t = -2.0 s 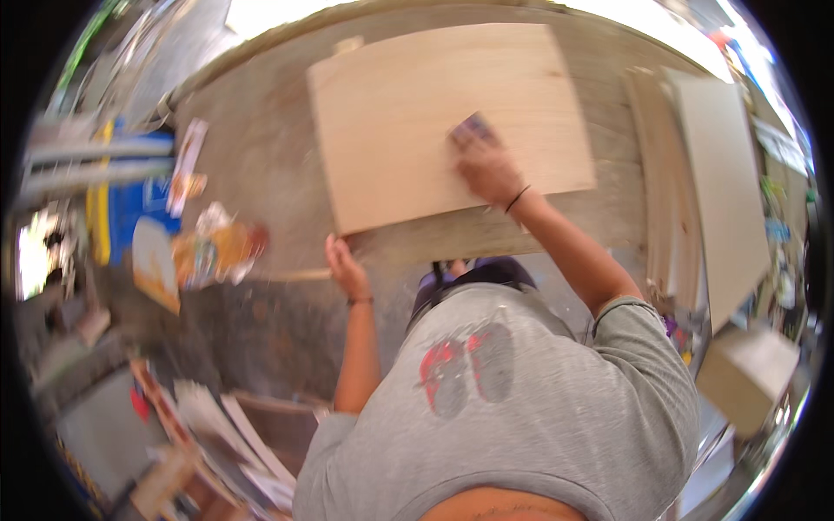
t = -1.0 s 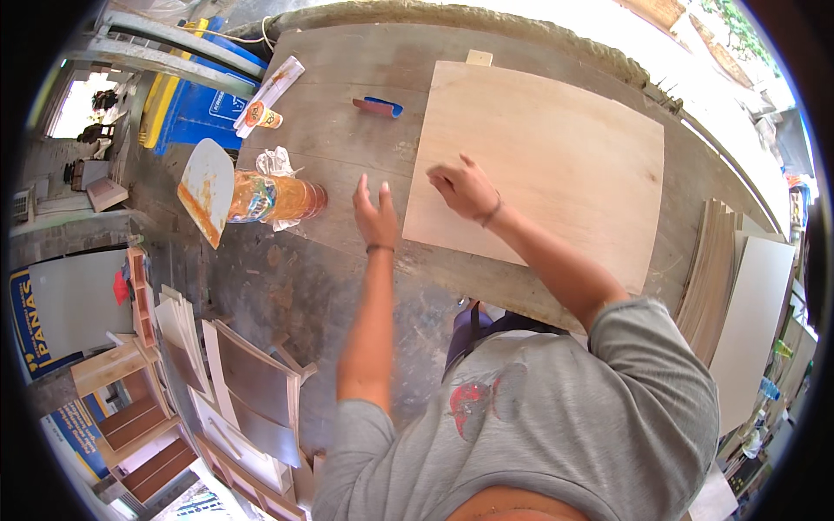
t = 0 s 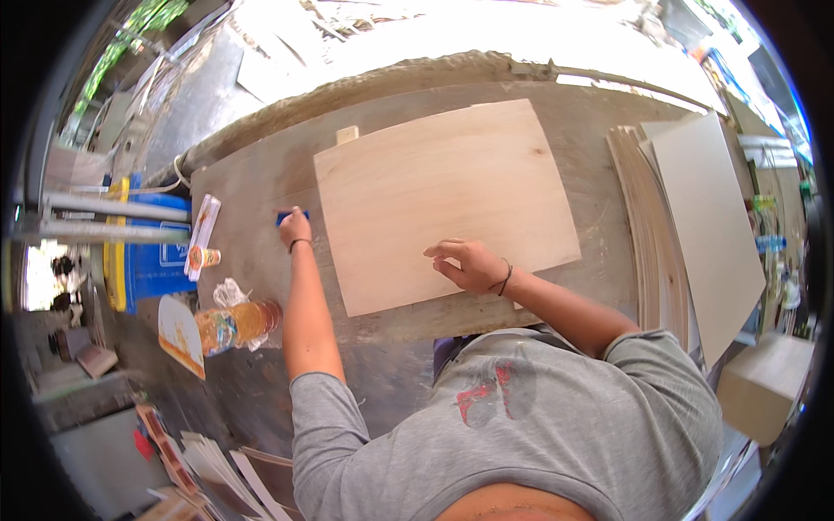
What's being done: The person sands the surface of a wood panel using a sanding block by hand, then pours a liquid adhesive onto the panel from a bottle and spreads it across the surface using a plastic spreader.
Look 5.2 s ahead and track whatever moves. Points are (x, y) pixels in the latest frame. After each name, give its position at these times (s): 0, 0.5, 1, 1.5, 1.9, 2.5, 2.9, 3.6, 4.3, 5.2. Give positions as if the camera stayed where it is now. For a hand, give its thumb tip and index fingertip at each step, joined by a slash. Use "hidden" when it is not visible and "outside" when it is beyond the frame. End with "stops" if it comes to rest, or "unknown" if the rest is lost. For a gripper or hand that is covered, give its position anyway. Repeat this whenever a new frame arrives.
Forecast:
blue sanding block with sandpaper: (292, 218) (431, 184) (540, 175) (526, 145) (530, 162) (534, 165) (529, 148) (524, 142) (533, 162) (524, 139)
left hand: (299, 201)/(295, 217) (411, 207)/(421, 202) (400, 215)/(370, 202) stops
right hand: (438, 265)/(429, 256) (467, 218)/(459, 208) (534, 194)/(535, 171) (518, 163)/(520, 143) (522, 172)/(522, 153) (528, 179)/(528, 160) (521, 163)/(522, 143) (522, 167)/(522, 144) (527, 172)/(527, 150) (523, 166)/(523, 143)

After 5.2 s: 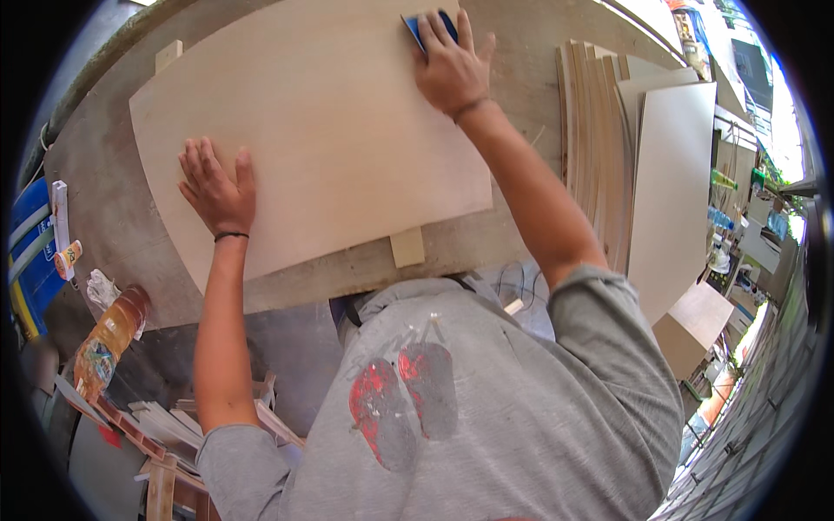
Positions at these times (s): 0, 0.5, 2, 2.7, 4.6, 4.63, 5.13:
blue sanding block with sandpaper: (430, 30) (511, 2) outside (235, 25) (496, 51) (514, 50) (439, 107)
left hand: (243, 150)/(204, 136) (336, 143)/(326, 105) (279, 122)/(256, 96) (214, 231)/(191, 225) (231, 304)/(214, 298) (233, 308)/(216, 303) (224, 311)/(201, 308)
right hand: (423, 66)/(428, 35) (490, 10)/outside outside (250, 38)/(237, 27) (455, 37)/(466, 24) (468, 33)/(483, 20) (415, 133)/(422, 104)

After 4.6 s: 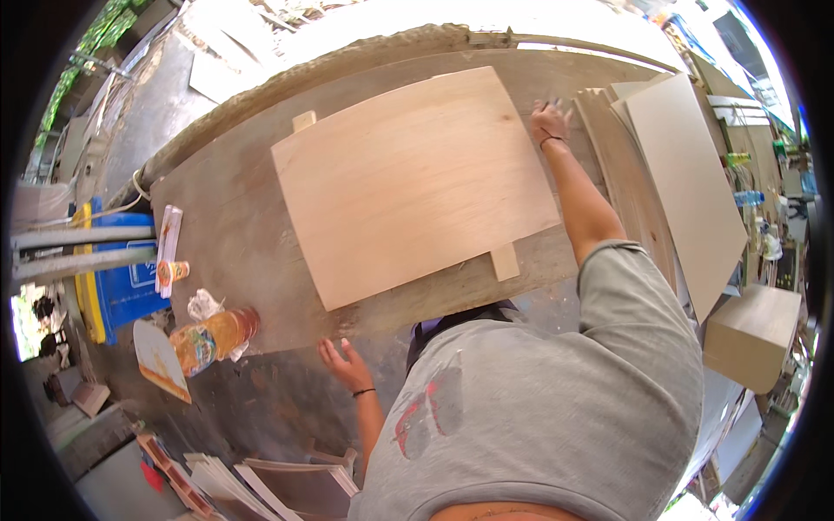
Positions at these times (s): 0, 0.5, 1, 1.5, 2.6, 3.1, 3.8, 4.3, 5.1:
blue sanding block with sandpaper: (547, 111) (508, 158) (558, 173) (571, 204) stops
plastic bottle of orange adhesive: (208, 341) (208, 341) (209, 335) (217, 309) (327, 257) (298, 203) (289, 191) (324, 242) (238, 286)
white plastic spreader: (162, 362) (162, 362) (162, 362) (188, 278) (645, 187) (628, 213) (621, 178) (588, 141) (486, 158)
left hand: (342, 339)/(324, 336) (333, 341)/(309, 337) (247, 317)/(208, 349) (249, 290)/(201, 294) (326, 283)/(299, 215) (314, 238)/(298, 185) (295, 195)/(291, 140) (327, 250)/(271, 209) (277, 282)/(221, 257)
right hand: (516, 107)/(522, 95) (497, 182)/(498, 161) (542, 185)/(552, 165) (516, 184)/(515, 167) (619, 174)/(609, 163) (616, 188)/(608, 187) (606, 185)/(606, 158) (529, 139)/(502, 96) (510, 131)/(498, 95)

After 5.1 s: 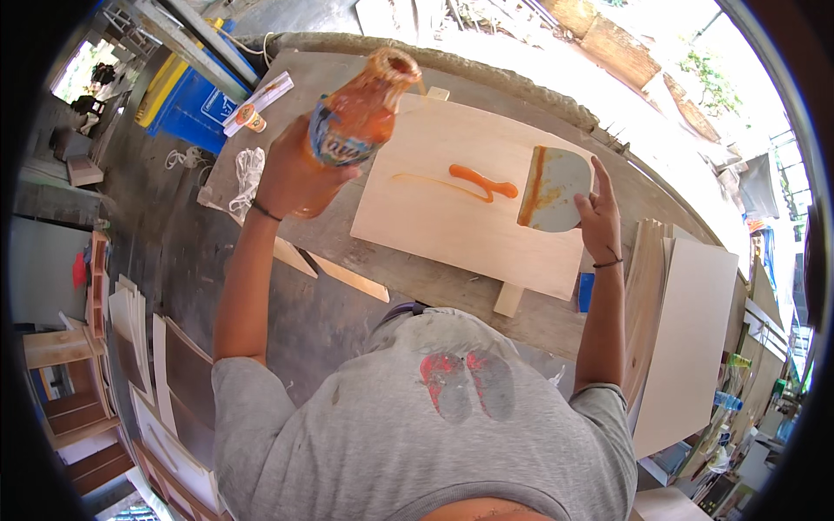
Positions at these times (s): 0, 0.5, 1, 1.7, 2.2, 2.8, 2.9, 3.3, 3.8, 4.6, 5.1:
plastic bottle of orange adhesive: (341, 134) (350, 124) (323, 118) (271, 188) stops
white plastic spreader: (556, 189) (563, 140) (508, 190) (492, 191) (476, 192) (361, 125) (414, 141) (400, 108) (445, 134) (459, 70) (486, 81)
left hand: (352, 167)/(328, 119) (354, 160)/(335, 106) (342, 144)/(314, 110) (309, 194)/(272, 183) (383, 233)/(350, 221) (385, 221)/(366, 223) (388, 218)/(369, 227) (389, 221)/(369, 235) (386, 220)/(367, 234) (383, 217)/(364, 229) (378, 218)/(360, 230)
right hand: (579, 197)/(587, 169) (582, 180)/(588, 145) (524, 202)/(519, 180) (505, 178)/(491, 172) (481, 183)/(467, 170) (380, 122)/(371, 106) (424, 135)/(414, 121) (406, 103)/(397, 88) (448, 125)/(446, 102) (471, 74)/(473, 56) (490, 81)/(497, 66)

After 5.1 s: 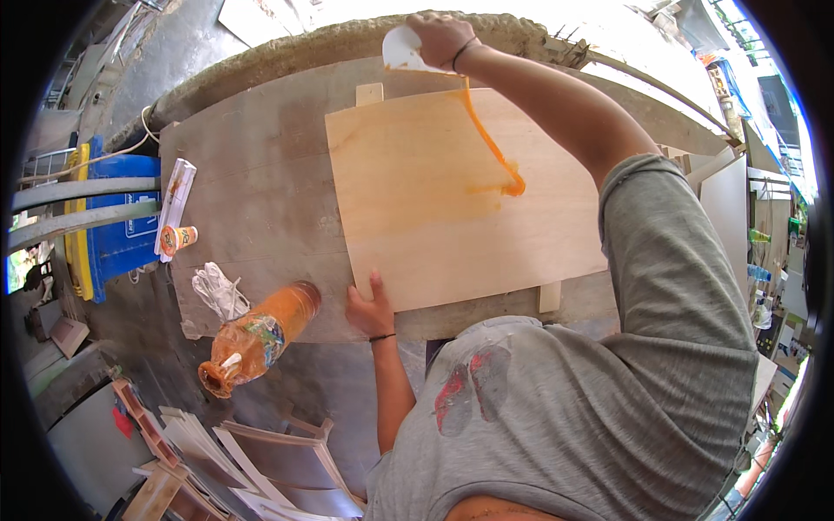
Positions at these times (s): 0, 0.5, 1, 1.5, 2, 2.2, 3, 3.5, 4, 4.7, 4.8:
white plastic spreader: (417, 52) (465, 89) (518, 131) (545, 159) (593, 72) (583, 98) (517, 194) (620, 121) (624, 171) (620, 196) (611, 196)
left hand: (376, 272)/(363, 288) (376, 274)/(362, 290) (370, 278)/(359, 295) (366, 277)/(357, 288) (363, 275)/(355, 288) (363, 273)/(354, 285) (370, 268)/(355, 282) (367, 266)/(353, 278) (364, 265)/(352, 281) (359, 260)/(346, 278) (355, 258)/(342, 275)
right hand: (424, 51)/(422, 28) (474, 79)/(470, 56) (527, 120)/(525, 94) (553, 143)/(554, 117) (594, 70)/(609, 56) (587, 97)/(597, 85) (524, 192)/(533, 168) (617, 112)/(633, 100) (628, 163)/(639, 152) (638, 198)/(651, 187) (630, 194)/(642, 181)

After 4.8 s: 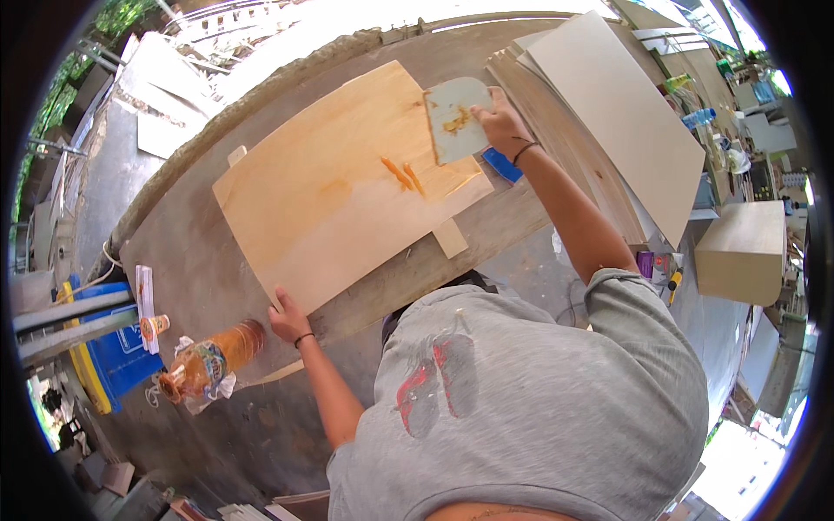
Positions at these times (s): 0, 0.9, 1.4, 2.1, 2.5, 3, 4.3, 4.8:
plastic bottle of orange adhesive: (210, 361) (210, 361) (210, 361) (210, 361) (210, 361) (195, 377) stops
white plastic spreader: (459, 120) (375, 147) (428, 173) (341, 200) (376, 147) (240, 275) (343, 336) (371, 301)
left hand: (279, 283)/(282, 305) (302, 311)/(287, 319) (321, 303)/(304, 309) (429, 364)/(421, 366) (303, 370)/(280, 397) (194, 364)/(181, 381) (440, 376)/(440, 377) (368, 361)/(376, 360)
right hand: (471, 106)/(484, 89) (400, 137)/(393, 136) (462, 163)/(429, 178) (361, 200)/(344, 190) (363, 153)/(368, 147) (259, 284)/(263, 278) (358, 310)/(343, 314) (395, 274)/(377, 279)

